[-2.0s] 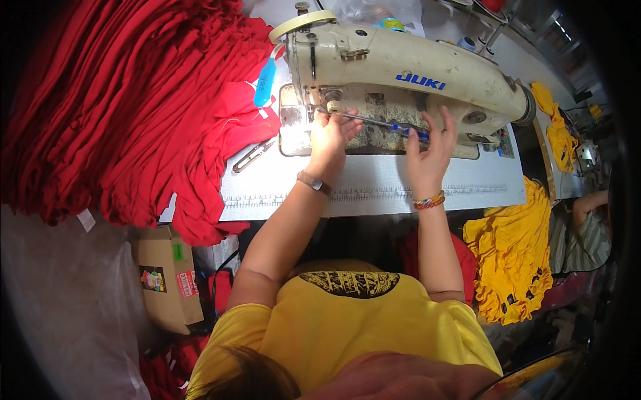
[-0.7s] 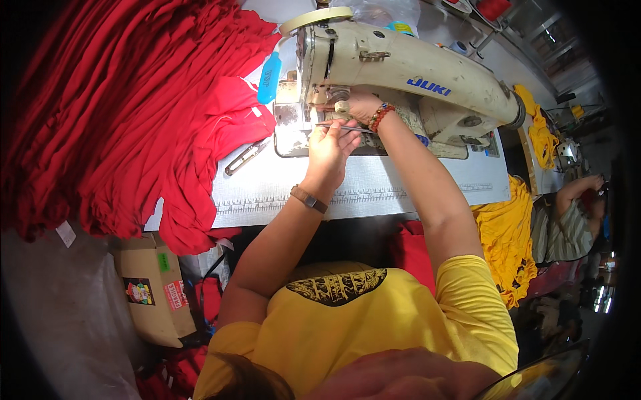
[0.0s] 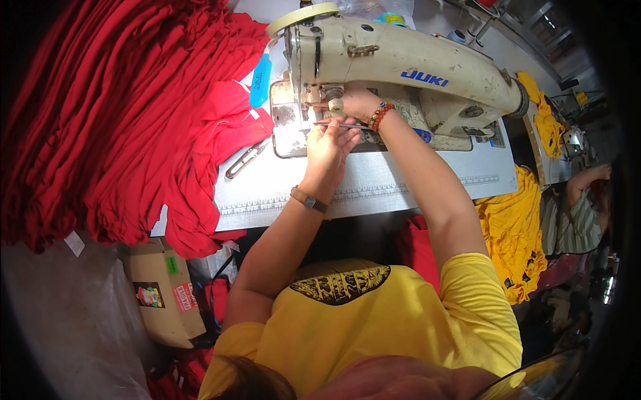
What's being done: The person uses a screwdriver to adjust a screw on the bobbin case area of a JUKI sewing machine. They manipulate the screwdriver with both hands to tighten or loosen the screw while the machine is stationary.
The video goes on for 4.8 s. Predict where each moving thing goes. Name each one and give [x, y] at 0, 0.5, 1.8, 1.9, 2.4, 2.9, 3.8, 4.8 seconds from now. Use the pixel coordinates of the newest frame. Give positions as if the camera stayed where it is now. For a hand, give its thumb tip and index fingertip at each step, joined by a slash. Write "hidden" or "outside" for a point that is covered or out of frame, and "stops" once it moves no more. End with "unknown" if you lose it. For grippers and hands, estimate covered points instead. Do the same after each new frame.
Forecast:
blue-handled screwdriver: [367, 128] [345, 162] [353, 149] [362, 134] [373, 120] [373, 119] [373, 116] [374, 105]
left hand: [335, 121]/[340, 120] [291, 161]/[297, 156] [309, 134]/[316, 131] [320, 124]/[326, 122] [323, 107]/[326, 105] [320, 105]/[323, 104] stops
right hand: [323, 104]/[323, 96] [314, 111]/[305, 106] [353, 138]/[350, 119] [382, 152]/[380, 129] [395, 136]/[398, 119] [395, 133]/[400, 120] [395, 131]/[400, 119] [400, 115]/[403, 101]

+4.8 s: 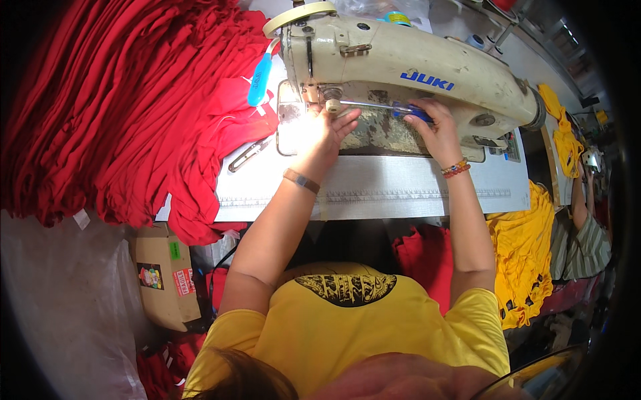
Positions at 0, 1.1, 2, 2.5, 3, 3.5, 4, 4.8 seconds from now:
blue-handled screwdriver: [383, 107] [385, 114] [381, 128] [381, 128] [379, 128] [379, 126] [380, 127] [379, 120]
right hand: [409, 119]/[413, 104] [422, 119]/[431, 108] [423, 140]/[412, 128] [423, 140]/[413, 130] [424, 141]/[409, 129] [423, 140]/[411, 129] [423, 138]/[412, 128] [423, 127]/[423, 124]

